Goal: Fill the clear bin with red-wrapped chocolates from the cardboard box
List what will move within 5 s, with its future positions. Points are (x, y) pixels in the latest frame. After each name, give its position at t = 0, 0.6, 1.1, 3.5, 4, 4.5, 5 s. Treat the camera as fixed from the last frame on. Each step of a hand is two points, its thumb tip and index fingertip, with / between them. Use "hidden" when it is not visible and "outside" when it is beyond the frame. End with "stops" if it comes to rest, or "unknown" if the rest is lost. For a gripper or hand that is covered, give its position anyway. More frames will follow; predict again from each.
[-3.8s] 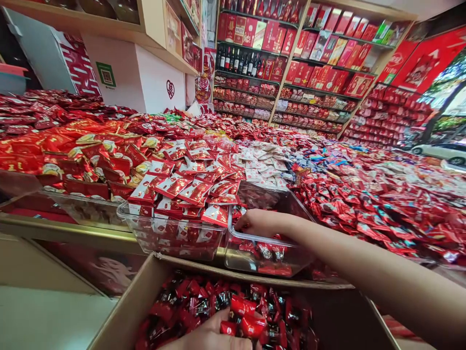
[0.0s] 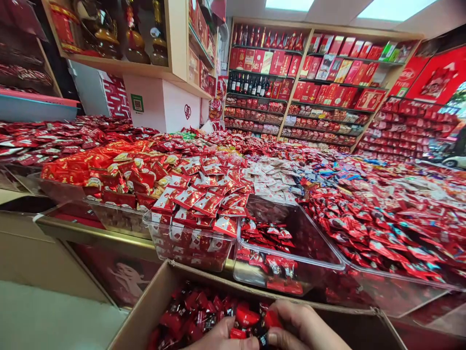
handful of red-wrapped chocolates: (245, 324) (244, 321) (246, 334) hidden hidden (240, 310) (243, 325)
red and black wrapped chocolate: (270, 326) (272, 224) hidden hidden hidden hidden hidden
left hand: (255, 341)/(265, 342) (257, 337)/(261, 327) (250, 338)/outside unknown
right hand: (266, 334)/(275, 345) (274, 221)/(274, 219) (268, 259)/(267, 263) (262, 242)/(266, 229) (255, 232)/(261, 230) (259, 217)/(266, 222) (272, 334)/(261, 334)

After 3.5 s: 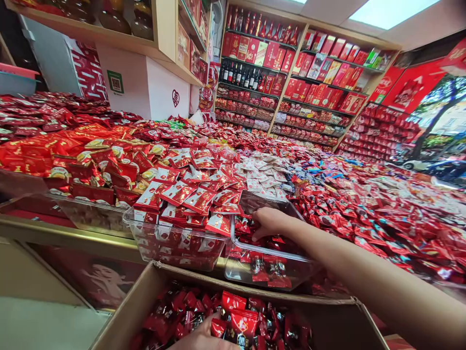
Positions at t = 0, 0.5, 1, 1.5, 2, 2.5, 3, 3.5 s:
handful of red-wrapped chocolates: hidden hidden (235, 314) (238, 330) (243, 339) (243, 339) (246, 341) (247, 347)
right hand: (254, 240)/(258, 226) (247, 229)/(253, 226) (254, 215)/(260, 220) (269, 339)/(258, 339) (259, 263)/(260, 259) (262, 266)/(262, 259) (259, 265)/(255, 260) (261, 260)/(258, 257)

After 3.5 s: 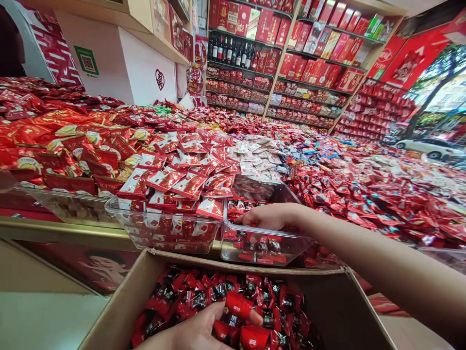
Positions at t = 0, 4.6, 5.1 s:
right hand: (254, 241)/(251, 239) (254, 234)/(255, 237) (265, 243)/(259, 237)

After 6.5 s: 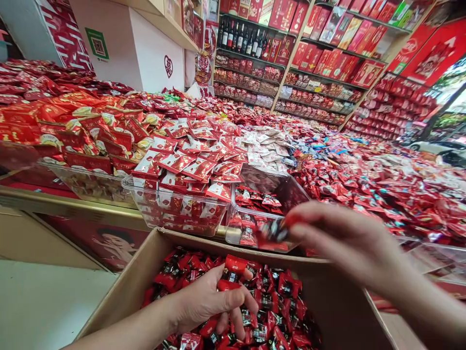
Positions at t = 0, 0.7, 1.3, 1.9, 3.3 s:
handful of red-wrapped chocolates: (232, 274) (233, 279) (234, 282) (235, 284) (235, 293)
red and black wrapped chocolate: (278, 228) (240, 200) hidden hidden hidden
left hand: (244, 293)/(248, 281) (238, 311)/(246, 283) (232, 321)/(246, 283) (234, 324)/(247, 292) (232, 335)/(250, 301)
right hand: (290, 233)/(285, 231) (237, 228)/(239, 230) (244, 234)/(249, 224) (246, 238)/(243, 227) (240, 223)/(234, 218)

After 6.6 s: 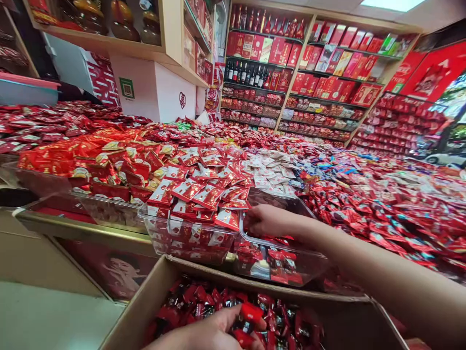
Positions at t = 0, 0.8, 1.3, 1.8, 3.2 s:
red and black wrapped chocolate: hidden (291, 298) (268, 227) (269, 237) hidden
right hand: (254, 230)/(248, 230) (312, 297)/(300, 296) (277, 253)/(278, 247) (277, 269)/(272, 266) (290, 313)/(285, 320)

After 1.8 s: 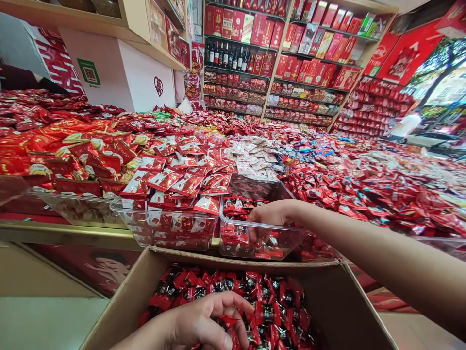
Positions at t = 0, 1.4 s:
left hand: outside/(252, 315) (235, 316)/(255, 307)
right hand: (256, 247)/(252, 245) (264, 283)/(261, 289)

